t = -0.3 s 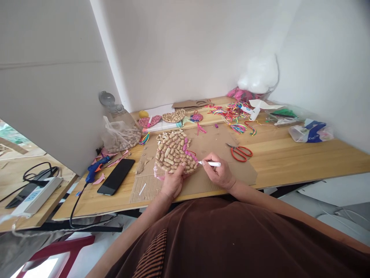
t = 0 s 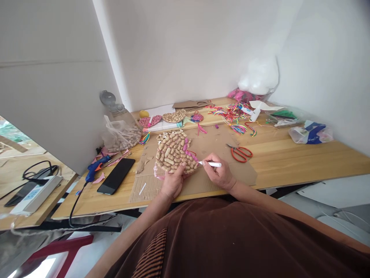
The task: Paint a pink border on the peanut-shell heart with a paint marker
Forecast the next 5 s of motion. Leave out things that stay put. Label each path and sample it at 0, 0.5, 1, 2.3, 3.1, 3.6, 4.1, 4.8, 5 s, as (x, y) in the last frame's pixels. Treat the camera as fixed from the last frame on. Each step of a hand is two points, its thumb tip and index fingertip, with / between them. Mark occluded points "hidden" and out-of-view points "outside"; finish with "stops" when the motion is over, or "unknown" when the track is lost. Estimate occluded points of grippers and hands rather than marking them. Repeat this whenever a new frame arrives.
white paint marker: (210, 164) (211, 164) (210, 164) (210, 167) (208, 167) (209, 165) (206, 171) (203, 175) (204, 174)
right hand: (204, 162)/(205, 166) (204, 162)/(205, 166) (204, 162)/(205, 166) (204, 165)/(204, 169) (202, 166)/(201, 168) (203, 166)/(202, 168) (200, 171)/(200, 172) (197, 174)/(198, 176) (198, 173)/(200, 176)

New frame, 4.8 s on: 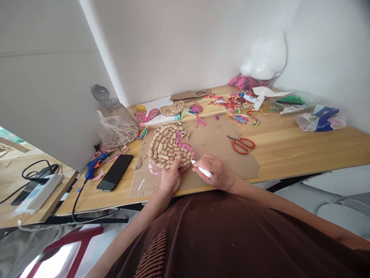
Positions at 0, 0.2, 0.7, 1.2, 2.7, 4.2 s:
white paint marker: (202, 169) (203, 168) (201, 170) (203, 166) (208, 156) (206, 157)
right hand: (196, 168)/(196, 171) (196, 167)/(198, 171) (195, 168)/(197, 171) (197, 165)/(197, 166) (202, 156)/(202, 158) (201, 159)/(200, 160)

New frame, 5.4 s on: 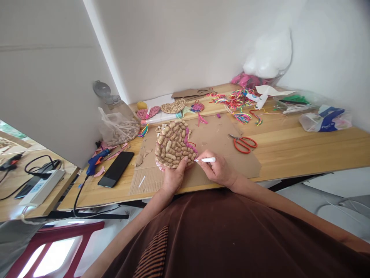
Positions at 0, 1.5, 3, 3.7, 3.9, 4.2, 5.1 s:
peanut-shell heart: (174, 145) (173, 147) (170, 150) stops
left hand: (186, 157)/(179, 146) (186, 156)/(181, 147) (180, 153)/(172, 145) stops

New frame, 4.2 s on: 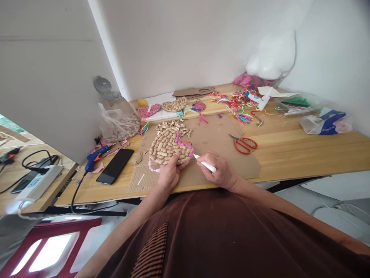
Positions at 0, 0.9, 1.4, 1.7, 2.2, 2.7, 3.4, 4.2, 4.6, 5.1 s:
white paint marker: (205, 164) (205, 164) (205, 163) (207, 160) (208, 157) (210, 155) stops
right hand: (200, 164)/(198, 165) (200, 164)/(198, 164) (200, 163)/(198, 163) (201, 160)/(200, 160) (202, 158)/(201, 158) (203, 157)/(202, 157) (203, 156)/(202, 156) (203, 157)/(202, 156) (202, 158)/(201, 158) (204, 156)/(203, 156)

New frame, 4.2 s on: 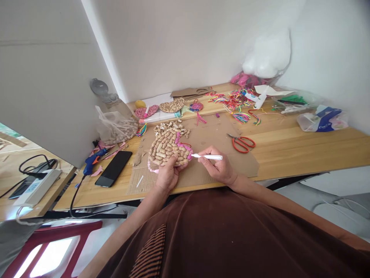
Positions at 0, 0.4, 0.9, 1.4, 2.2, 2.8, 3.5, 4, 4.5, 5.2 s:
left hand: (178, 154)/(172, 146) (178, 154)/(172, 146) (178, 154)/(171, 147) (177, 154)/(172, 147) (178, 154)/(172, 146) (178, 154)/(173, 146) (179, 154)/(171, 145) (179, 154)/(173, 146) (179, 154)/(173, 147) (185, 159)/(178, 148)

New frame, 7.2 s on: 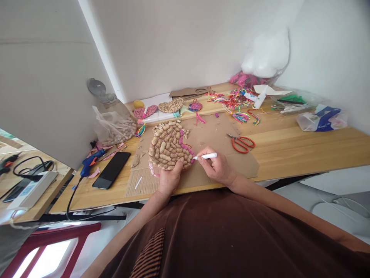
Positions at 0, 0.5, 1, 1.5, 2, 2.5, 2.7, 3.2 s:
right hand: (199, 158)/(198, 160) (200, 157)/(199, 159) (201, 155)/(201, 158) (202, 154)/(202, 157) (202, 155)/(202, 158) (203, 154)/(204, 157) (203, 153)/(204, 157) (204, 150)/(205, 154)

